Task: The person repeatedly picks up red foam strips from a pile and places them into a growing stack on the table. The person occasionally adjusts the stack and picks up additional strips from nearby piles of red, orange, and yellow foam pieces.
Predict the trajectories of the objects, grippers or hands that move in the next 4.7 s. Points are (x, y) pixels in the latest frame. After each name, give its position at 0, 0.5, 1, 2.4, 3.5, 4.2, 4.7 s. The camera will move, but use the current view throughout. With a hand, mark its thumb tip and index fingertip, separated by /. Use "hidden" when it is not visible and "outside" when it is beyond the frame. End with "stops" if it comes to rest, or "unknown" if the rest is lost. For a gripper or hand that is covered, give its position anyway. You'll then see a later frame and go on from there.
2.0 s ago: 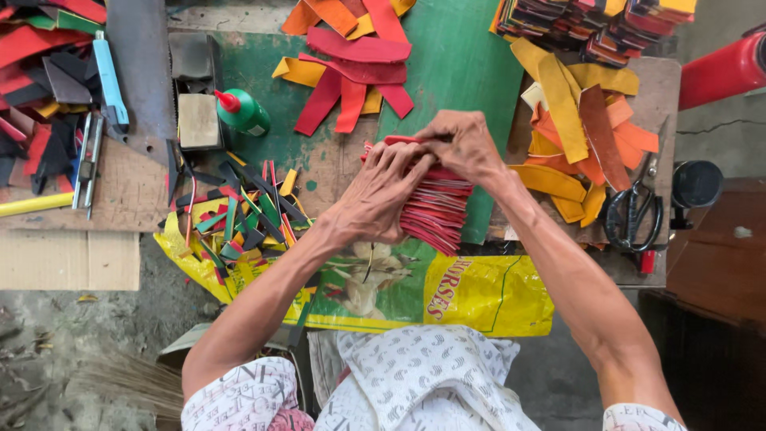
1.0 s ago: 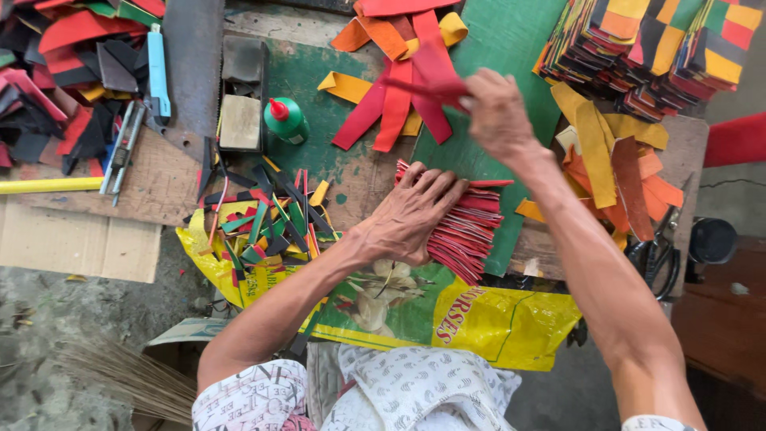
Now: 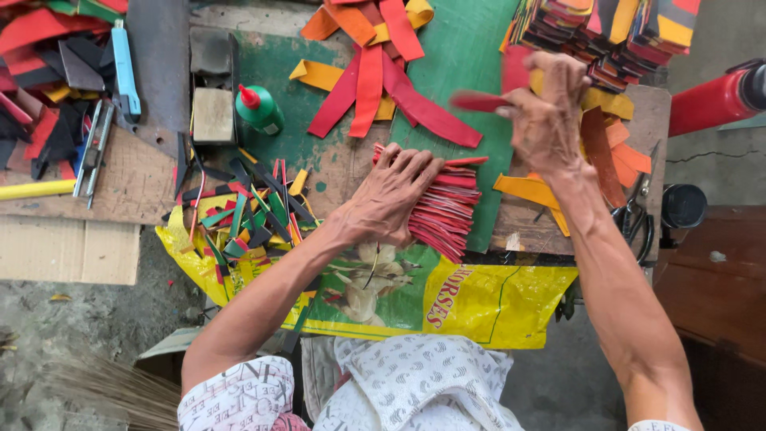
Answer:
dark red foam strip: (481, 103) (424, 118) (413, 143) hidden hidden hidden hidden
dark red foam strip: (433, 115) (433, 115) (433, 115) (439, 140) hidden hidden hidden
bright red foam strip: (367, 91) (367, 91) (367, 91) (367, 91) (356, 81) (403, 146) hidden
dark red foam strip: (400, 98) (400, 98) (400, 98) (400, 98) (400, 98) (400, 98) (381, 80)
right hand: (508, 113)/(513, 106) (450, 129)/(438, 118) (442, 149)/(431, 145) (437, 146)/(425, 130) (354, 110)/(377, 40) (456, 155)/(438, 153) (405, 103)/(408, 81)

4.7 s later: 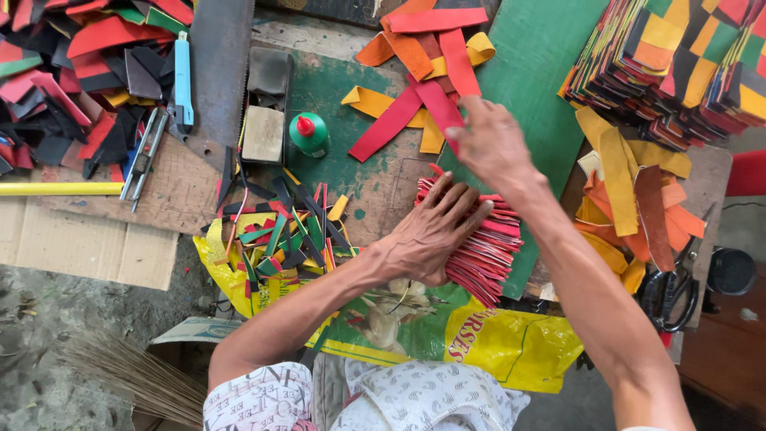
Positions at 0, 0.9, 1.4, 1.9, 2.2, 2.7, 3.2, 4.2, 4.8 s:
dark red foam strip: (387, 125) (382, 117) (517, 61) hidden hidden hidden hidden hidden hidden
dark red foam strip: (439, 110) (475, 124) (475, 124) (472, 119) (475, 132) (497, 194) hidden hidden hidden
bright red foam strip: (458, 63) (458, 63) (458, 63) (458, 63) (458, 63) (458, 63) (537, 83) (489, 201) hidden
yellow foam strip: (478, 49) (478, 49) (478, 49) (478, 49) (478, 49) (478, 49) (478, 49) (478, 49) (486, 85)
right hand: (455, 131)/(461, 109) (386, 146)/(370, 123) (511, 119)/(509, 99) (469, 143)/(493, 119) (493, 148)/(483, 120) (503, 153)/(496, 148) (560, 77)/(577, 42) (497, 198)/(486, 193) (462, 46)/(477, 38)

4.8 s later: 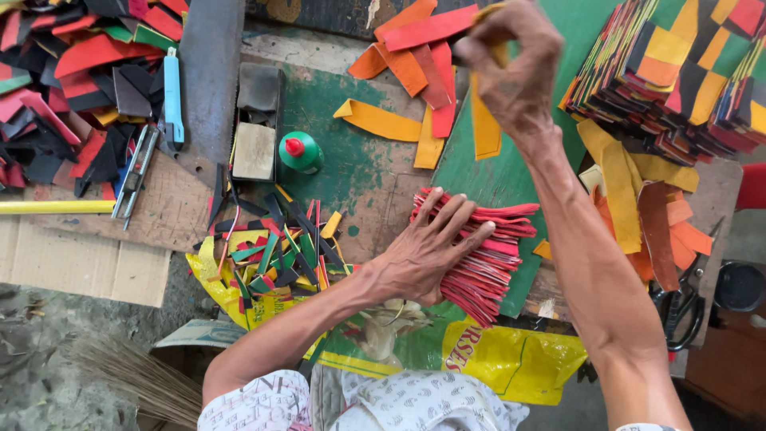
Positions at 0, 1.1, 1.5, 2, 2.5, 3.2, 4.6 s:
bright red foam strip: (430, 28) (430, 28) (430, 28) (430, 28) (430, 28) (430, 28) (409, 50)
bright red foam strip: (443, 93) (443, 93) (443, 93) (455, 82) (502, 208) hidden hidden
yellow foam strip: (485, 102) (619, 181) (619, 181) hidden hidden hidden hidden
yellow foam strip: (378, 121) (657, 233) (620, 215) stops
yellow foam strip: (430, 140) (430, 140) (430, 140) (430, 140) (430, 140) (477, 128) (597, 193)
right hand: (461, 61)/(476, 53) (634, 208)/(644, 192) (455, 122)/(468, 88) (446, 109)/(462, 59) (522, 179)/(509, 181) (450, 133)/(483, 99) (438, 59)/(425, 41)

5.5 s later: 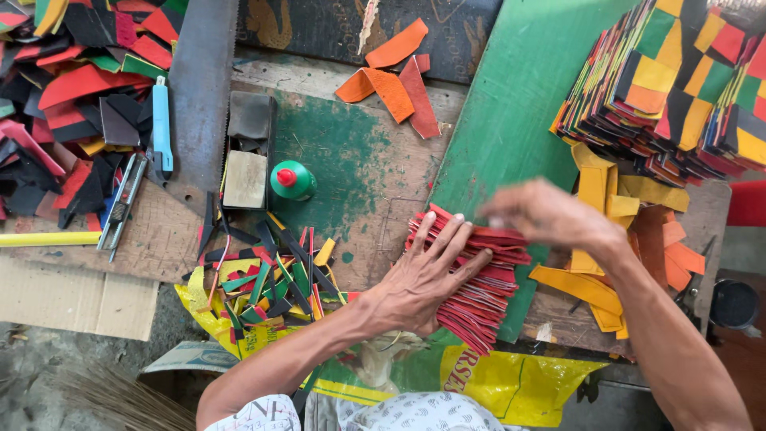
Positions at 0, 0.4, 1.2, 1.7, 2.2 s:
stack of red foam strips: (476, 285) (472, 286) (476, 288) (481, 292) (490, 273)
bunch of orange foam pieces: (391, 86) (385, 75) (422, 69) (439, 92) (633, 242)
left hand: (426, 322)/(488, 250) (423, 322)/(487, 249) (426, 326)/(489, 255) (442, 323)/(496, 261) (455, 305)/(502, 238)
right hand: (499, 222)/(484, 216) (387, 105)/(410, 53) (425, 92)/(432, 66) (449, 112)/(455, 87) (551, 258)/(561, 223)

